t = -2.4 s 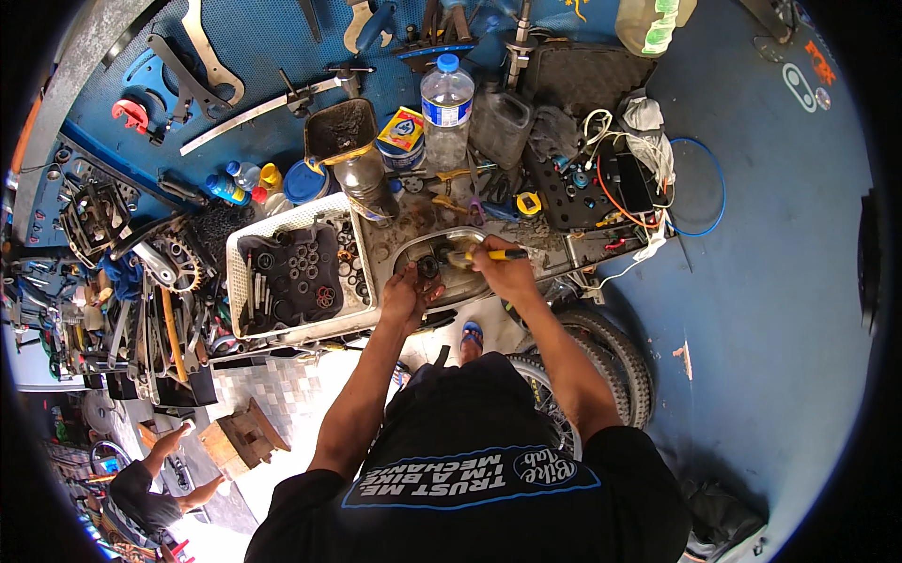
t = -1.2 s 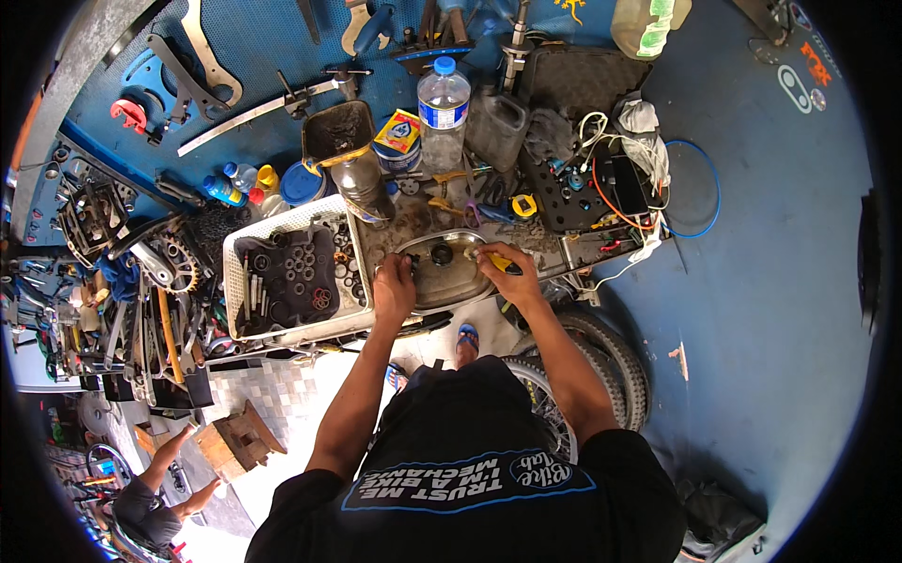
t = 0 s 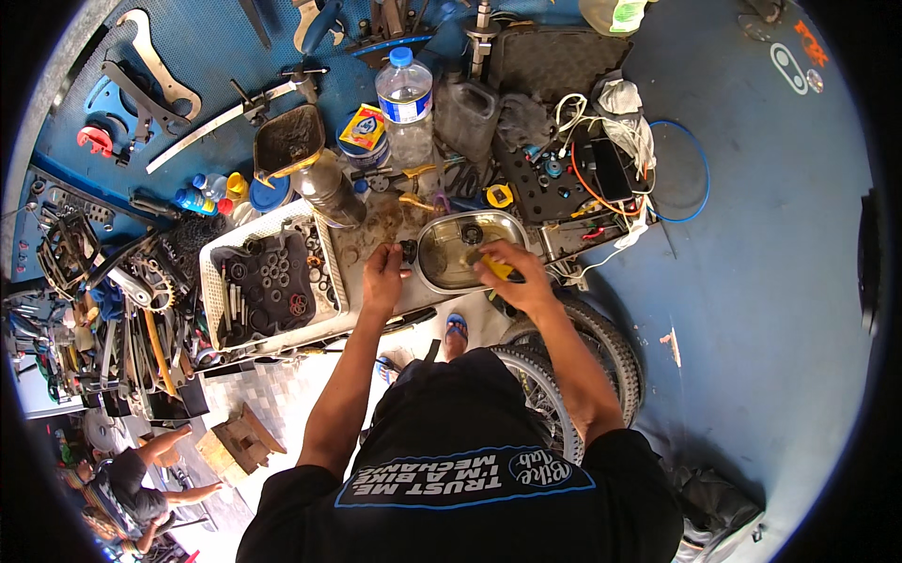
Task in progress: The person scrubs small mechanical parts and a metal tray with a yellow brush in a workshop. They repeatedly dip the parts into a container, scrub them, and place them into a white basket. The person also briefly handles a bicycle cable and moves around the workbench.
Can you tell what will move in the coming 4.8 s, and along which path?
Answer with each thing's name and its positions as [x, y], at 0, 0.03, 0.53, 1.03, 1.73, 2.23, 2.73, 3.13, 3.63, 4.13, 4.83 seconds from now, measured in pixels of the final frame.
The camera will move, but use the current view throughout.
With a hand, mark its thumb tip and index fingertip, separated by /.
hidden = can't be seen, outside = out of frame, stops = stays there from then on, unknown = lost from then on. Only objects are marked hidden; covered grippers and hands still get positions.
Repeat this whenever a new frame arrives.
yellow-handled brush: [495, 265] [490, 269] [503, 251] [488, 251] [460, 256] [455, 252] [448, 264] [447, 263] [456, 256] stops
black cylindrical freehub body: [406, 252] [405, 253] [420, 251] [394, 267] [385, 271] [401, 267] [399, 265] [396, 260] [393, 259] [394, 260] [409, 255]
oval metal tray: [471, 251] [471, 250] [470, 248] [439, 258] [412, 263] stops
left hand: [400, 244]/[405, 249] [399, 246]/[405, 251] [411, 245]/[415, 249] [385, 266]/[390, 270] [378, 275]/[378, 278] [385, 264]/[396, 262] [386, 261]/[398, 258] [387, 255]/[396, 256] [378, 259]/[389, 254] [380, 255]/[390, 254] [409, 271]/[398, 238]
right hand: [482, 266]/[487, 249] [474, 271]/[479, 253] [490, 252]/[495, 241] [474, 251]/[476, 242] [444, 260]/[452, 251] [441, 250]/[452, 249] [426, 261]/[430, 263] [428, 257]/[433, 268] [443, 255]/[451, 257] [437, 265]/[442, 257] [442, 268]/[446, 254]

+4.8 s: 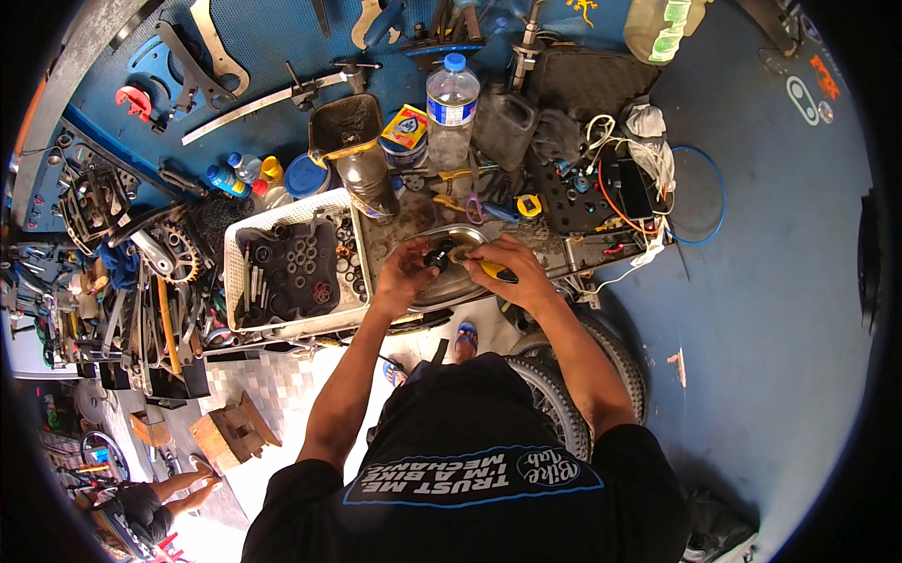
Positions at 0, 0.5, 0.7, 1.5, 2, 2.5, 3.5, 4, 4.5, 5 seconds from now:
yellow-handled brush: [486, 267] [470, 282] [467, 279] [486, 277] [486, 241] [502, 246] [469, 271] [475, 249] [486, 272] [471, 263]
black cylindrical freehub body: [437, 259] [431, 267] [433, 266] [439, 261] [445, 251] [434, 246] [435, 258] [439, 250] [426, 244] [438, 256]
left hand: [436, 274]/[427, 241] [426, 253]/[438, 251] [427, 247]/[439, 250] [439, 245]/[444, 247] [449, 254]/[448, 240] [425, 239]/[427, 225] [425, 241]/[437, 250] [435, 256]/[438, 236] [412, 241]/[424, 228] [437, 251]/[442, 240]
right hand: [472, 272]/[476, 259] [465, 289]/[459, 275] [459, 280]/[454, 266] [476, 274]/[466, 264] [466, 237]/[472, 247] [509, 235]/[496, 233] [455, 273]/[459, 260] [475, 232]/[468, 245] [470, 279]/[477, 262] [457, 264]/[458, 250]

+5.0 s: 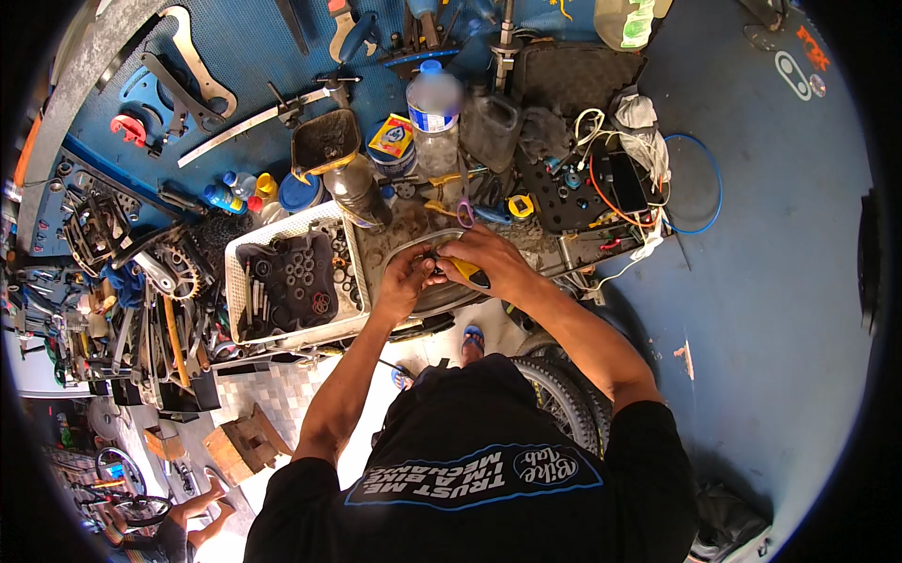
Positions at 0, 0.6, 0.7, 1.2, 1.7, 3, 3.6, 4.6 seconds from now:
yellow-handled brush: [462, 267] [460, 255] [464, 243] [487, 252] [475, 278] [487, 241] [465, 268] [466, 264]
black cylindrical freehub body: [431, 262] [427, 249] [430, 252] [416, 248] [427, 269] [423, 275] stops
left hand: [430, 257]/[435, 245] [429, 256]/[430, 239] [432, 260]/[431, 241] [404, 249]/[415, 231] [431, 288]/[426, 256] [425, 293]/[420, 261] [431, 292]/[423, 261] [427, 285]/[414, 261]
right hand: [448, 269]/[448, 256] [444, 257]/[445, 250] [442, 246]/[448, 249] [480, 242]/[470, 246] [463, 276]/[474, 266] [470, 242]/[470, 234] [444, 266]/[450, 263] [446, 263]/[454, 263]

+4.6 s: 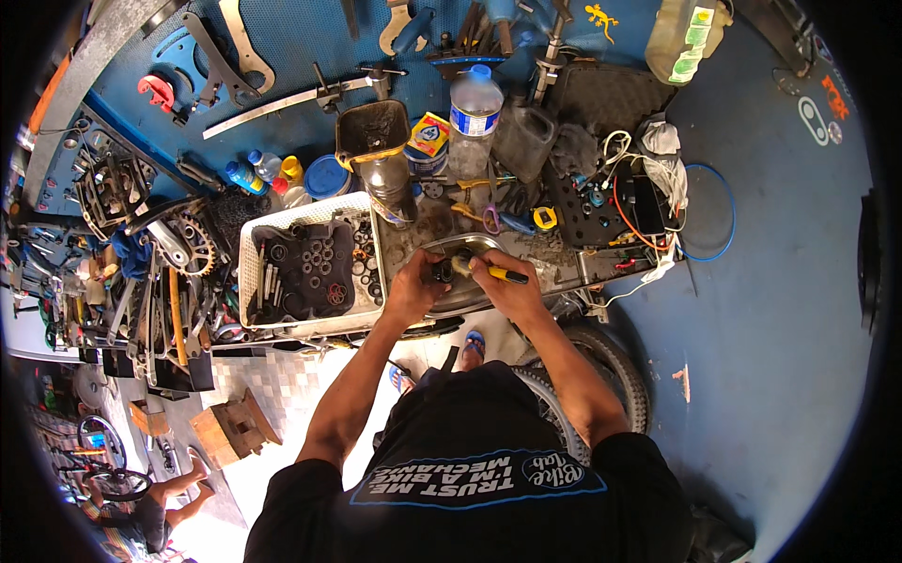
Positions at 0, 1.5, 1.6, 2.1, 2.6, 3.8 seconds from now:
yellow-handled brush: [489, 269] [495, 268] [495, 271] [485, 276] [497, 274] [516, 260]
right hand: [470, 266]/[477, 267] [478, 263]/[482, 266] [485, 267]/[499, 261] [464, 281]/[469, 272] [480, 280]/[484, 269] [501, 256]/[504, 263]

